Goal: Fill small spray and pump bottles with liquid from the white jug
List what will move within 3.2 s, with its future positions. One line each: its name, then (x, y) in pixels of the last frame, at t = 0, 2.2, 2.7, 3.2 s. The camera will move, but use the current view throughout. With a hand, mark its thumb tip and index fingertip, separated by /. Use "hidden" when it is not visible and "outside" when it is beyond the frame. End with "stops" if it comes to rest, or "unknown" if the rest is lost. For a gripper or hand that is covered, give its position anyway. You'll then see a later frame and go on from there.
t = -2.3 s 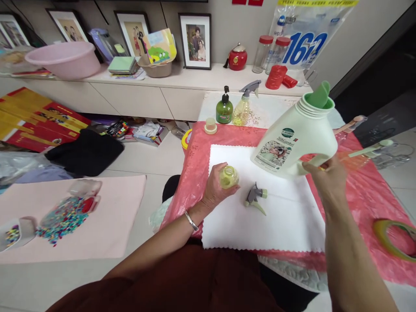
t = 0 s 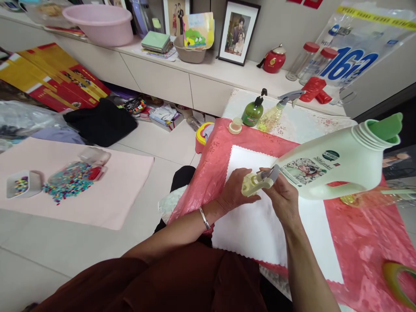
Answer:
right hand: (261, 181)/(259, 174) (251, 184)/(257, 176) stops

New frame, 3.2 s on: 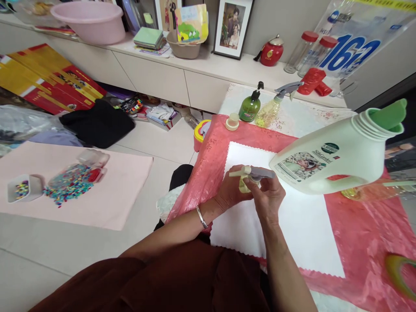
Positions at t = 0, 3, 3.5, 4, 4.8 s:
clear yellow spray bottle body: (245, 183) (245, 181) (244, 181) (243, 181) (305, 213)
grey and green trigger spray head: (257, 173) (258, 167) (259, 169) (256, 165) (362, 209)
right hand: (247, 178)/(253, 171) (251, 179)/(249, 169) (257, 182)/(254, 173) (257, 172)/(260, 177) (366, 215)/(350, 219)

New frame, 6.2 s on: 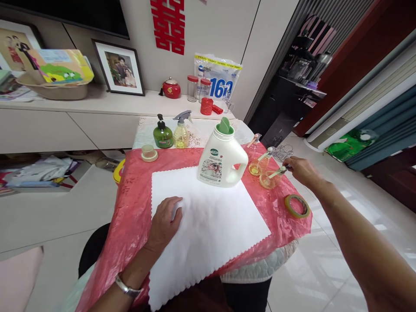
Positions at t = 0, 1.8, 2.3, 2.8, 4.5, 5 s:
clear yellow spray bottle body: (181, 135) (181, 135) (179, 136) (169, 190) (196, 233) (197, 245)
grey and green trigger spray head: (183, 116) (183, 116) (183, 112) (171, 165) (206, 201) (209, 200)
left hand: (178, 208)/(182, 200) (178, 122)/(177, 112) (180, 116)/(180, 116) (161, 166)/(169, 166) (200, 254)/(198, 209) (196, 286)/(200, 215)

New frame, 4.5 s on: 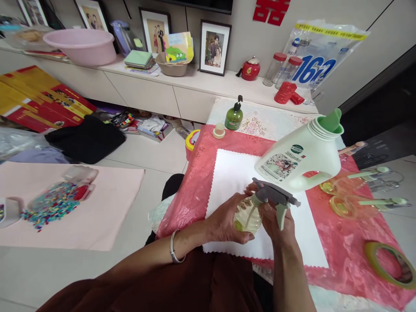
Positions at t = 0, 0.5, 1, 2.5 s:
clear yellow spray bottle body: (248, 217) (250, 228) hidden (244, 233)
grey and green trigger spray head: (274, 195) (285, 198) (290, 190) (392, 199)
left hand: (252, 237)/(258, 197) (249, 261)/(259, 204) unknown
right hand: (262, 204)/(256, 188) (277, 203)/(265, 192) (280, 195)/(276, 186) (362, 197)/(372, 182)

